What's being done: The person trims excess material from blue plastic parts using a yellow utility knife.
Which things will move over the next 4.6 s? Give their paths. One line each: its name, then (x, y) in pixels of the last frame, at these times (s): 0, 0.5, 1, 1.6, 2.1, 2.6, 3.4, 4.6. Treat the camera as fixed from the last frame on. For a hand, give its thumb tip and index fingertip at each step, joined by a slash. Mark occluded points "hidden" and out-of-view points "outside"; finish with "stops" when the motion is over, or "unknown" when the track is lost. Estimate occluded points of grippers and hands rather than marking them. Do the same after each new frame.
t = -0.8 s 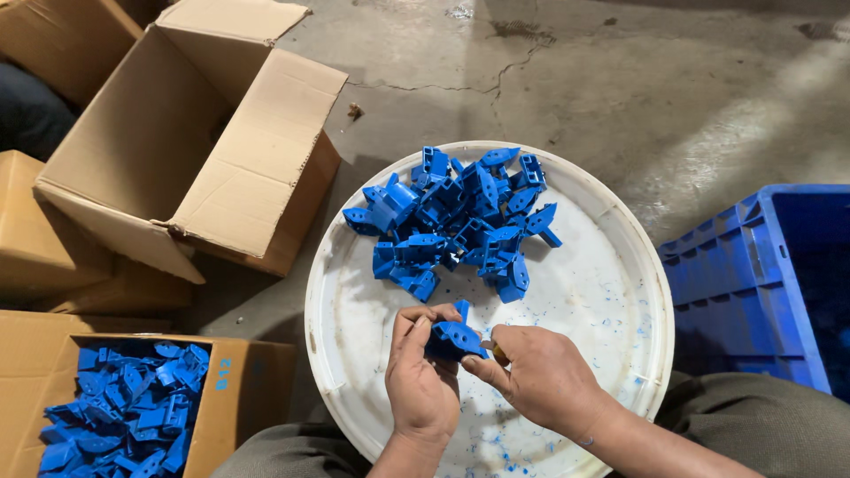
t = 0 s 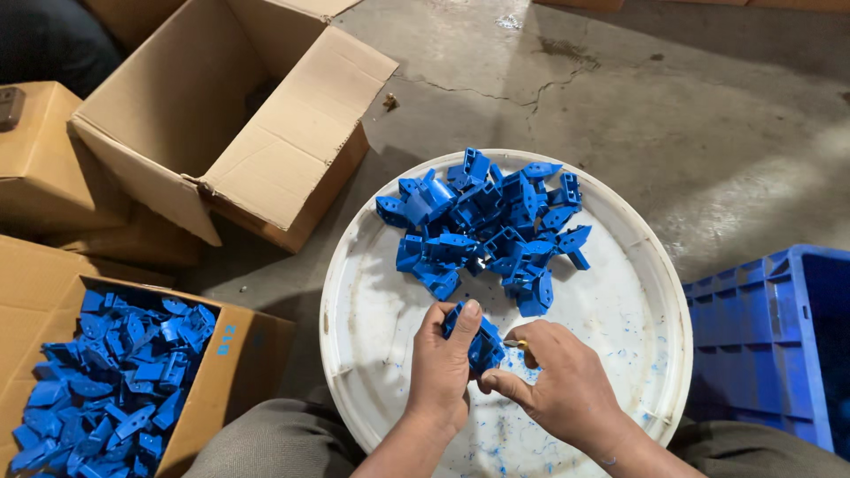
blue plastic part: (478, 340) (484, 343) (485, 344) (484, 345) (485, 346) (486, 347) (483, 346) (488, 360)
yellow utility knife: (521, 345) (520, 349) (519, 347) (513, 352) (519, 349) (517, 350) (515, 350) (548, 354)
left hand: (469, 305)/(469, 317) (476, 306)/(476, 324) (475, 305)/(475, 322) (476, 305)/(477, 325) (477, 308)/(476, 328) (477, 310)/(476, 328) (478, 311)/(475, 329) (497, 320)/(483, 338)
right hand: (484, 380)/(512, 342) (485, 383)/(518, 350) (487, 382)/(518, 348) (486, 384)/(516, 353) (485, 384)/(519, 349) (487, 386)/(518, 349) (484, 385)/(518, 353) (486, 400)/(527, 371)

